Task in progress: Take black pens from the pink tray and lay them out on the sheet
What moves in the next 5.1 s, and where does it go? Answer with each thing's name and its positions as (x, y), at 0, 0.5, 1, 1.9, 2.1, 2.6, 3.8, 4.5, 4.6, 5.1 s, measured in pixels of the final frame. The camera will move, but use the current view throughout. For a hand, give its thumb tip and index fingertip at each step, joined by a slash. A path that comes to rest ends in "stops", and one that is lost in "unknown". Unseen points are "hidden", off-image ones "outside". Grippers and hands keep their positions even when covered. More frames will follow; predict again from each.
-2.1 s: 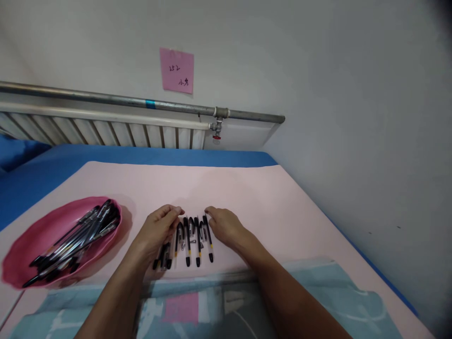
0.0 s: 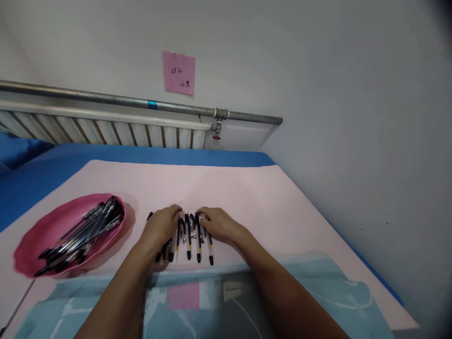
clear and black pen cap: hidden hidden hidden hidden hidden hidden hidden (209, 216) (206, 222) (212, 226)
left hand: (180, 212)/(183, 211) (182, 216)/(188, 216) (167, 212)/(172, 209) (154, 210)/(159, 209) (153, 212)/(159, 211) (155, 216)/(161, 217) (152, 215)/(149, 219) (187, 203)/(196, 208) (189, 204)/(198, 208) (194, 206)/(203, 211)
right hand: (203, 218)/(194, 214) (203, 220)/(194, 218) (205, 218)/(196, 216) (204, 219)/(196, 217) (204, 220)/(196, 217) (205, 221)/(195, 217) (205, 221)/(195, 217) (202, 216)/(195, 217) (198, 221)/(191, 221) (195, 229)/(194, 226)

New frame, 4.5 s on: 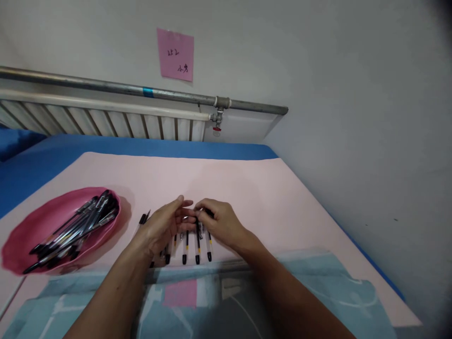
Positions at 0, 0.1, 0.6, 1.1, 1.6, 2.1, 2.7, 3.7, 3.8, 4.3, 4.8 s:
clear and black pen cap: (208, 212) (204, 218) (211, 221) (216, 225) hidden hidden (215, 211) (212, 226) stops
left hand: (185, 197)/(194, 203) (186, 199)/(196, 203) (191, 201)/(201, 207) (186, 199)/(192, 202) (186, 200)/(191, 204) (191, 203)/(192, 207) (189, 205)/(190, 207) (114, 215)/(113, 219) (115, 216)/(113, 220) (109, 221)/(104, 229) (96, 219)/(96, 215)
right hand: (201, 212)/(193, 212) (196, 217)/(189, 217) (193, 225)/(193, 222) (213, 228)/(216, 233) (213, 236)/(215, 240) (211, 213)/(205, 208) (214, 213)/(208, 207) (216, 210)/(209, 209) (216, 210)/(209, 209) (213, 211)/(208, 210) (212, 211)/(207, 210)

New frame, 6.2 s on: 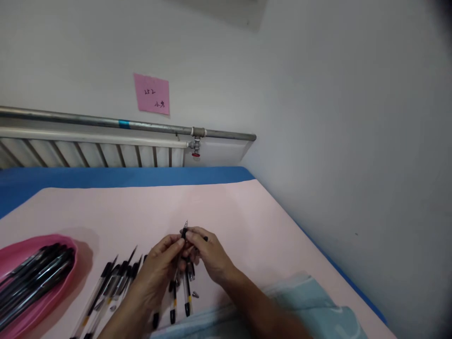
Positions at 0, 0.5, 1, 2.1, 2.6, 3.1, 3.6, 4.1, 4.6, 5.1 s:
black pen with clear barrel: (181, 250) (179, 246) (184, 261) (181, 261) (180, 266) (181, 262) (179, 265) (180, 260) (185, 259) (202, 261)
clear and black pen cap: (205, 239) (197, 253) (198, 253) (195, 254) (193, 257) (194, 254) (192, 258) (194, 256) (197, 258) (207, 262)
left hand: (186, 238)/(187, 239) (177, 234)/(180, 232) (168, 231)/(171, 229) (164, 229)/(168, 228) (164, 228)/(161, 239) (164, 231)/(165, 233) (160, 227)/(162, 229) (165, 231)/(165, 234) (127, 222)/(122, 226) (133, 224)/(131, 225)
right hand: (187, 233)/(181, 236) (177, 250)/(175, 258) (178, 253)/(167, 261) (174, 255)/(169, 263) (172, 260)/(167, 266) (174, 257)/(169, 262) (173, 259)/(169, 264) (174, 258)/(173, 264) (184, 263)/(184, 269) (200, 260)/(209, 272)

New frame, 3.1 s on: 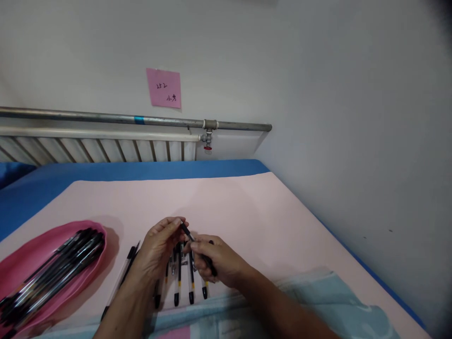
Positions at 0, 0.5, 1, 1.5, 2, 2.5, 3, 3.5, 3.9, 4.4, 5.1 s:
black pen with clear barrel: (198, 250) (197, 252) (197, 248) (201, 247) (218, 250) (218, 272) (215, 270) stops
thin black ink refill: hidden hidden hidden (164, 225) (168, 229) (172, 233) (178, 240) (180, 242) (188, 241) (216, 244) (216, 269)
clear and black pen cap: (211, 243) (209, 246) (211, 245) (214, 247) (223, 251) (218, 258) (215, 251) (213, 251) (216, 244) (227, 249) (222, 252)
left hand: (182, 220)/(182, 223) (178, 217)/(180, 219) (182, 220)/(183, 224) (148, 211)/(144, 214) (154, 213)/(152, 214) (158, 214)/(155, 216) (166, 215)/(165, 219) (168, 216)/(167, 220) (181, 220)/(179, 225) (189, 223)/(188, 227) (192, 227)/(192, 230)
right hand: (192, 245)/(188, 249) (191, 247)/(188, 251) (192, 246)/(191, 251) (201, 251)/(201, 257) (216, 249)/(225, 261) (215, 258)/(219, 266) (213, 254)/(212, 258) (210, 253)/(209, 254) (201, 247)/(200, 254) (221, 251)/(228, 261) (218, 255)/(218, 253)

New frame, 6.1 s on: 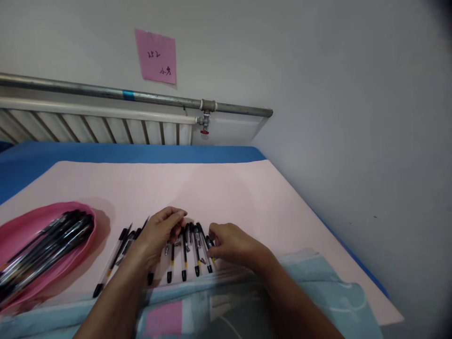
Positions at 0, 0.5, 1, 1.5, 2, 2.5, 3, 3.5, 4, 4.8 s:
left hand: (188, 210)/(187, 216) (186, 209)/(188, 214) (191, 211)/(202, 218) (188, 208)/(196, 212) (160, 198)/(163, 200) (164, 200)/(165, 204) (106, 205)/(104, 208) (102, 216)/(97, 225) (102, 213)/(96, 224) (125, 198)/(131, 196)
right hand: (212, 251)/(213, 242) (210, 240)/(212, 241) (191, 236)/(186, 230) (204, 225)/(201, 226) (210, 226)/(207, 229) (208, 228)/(206, 231) (208, 227)/(205, 230) (208, 227)/(205, 231) (208, 228)/(205, 232) (202, 224)/(196, 218)

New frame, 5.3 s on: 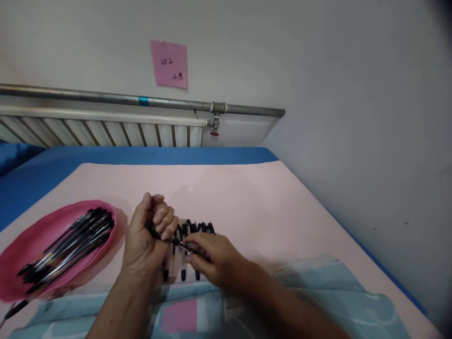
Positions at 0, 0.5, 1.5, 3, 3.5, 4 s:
black pen with clear barrel: (171, 239) (193, 220) (201, 227) (202, 233) (202, 236) (207, 235)
clear and black pen cap: (153, 231) (177, 208) hidden (177, 274) stops
left hand: (151, 193)/(161, 200) (187, 202)/(187, 207) (188, 205)/(190, 210) (190, 207)/(184, 217) (188, 207)/(184, 216) (186, 208)/(192, 205)
right hand: (189, 259)/(184, 248) (205, 233)/(197, 232) (205, 234)/(199, 234) (202, 236)/(202, 247) (201, 238)/(196, 247) (207, 231)/(195, 245)

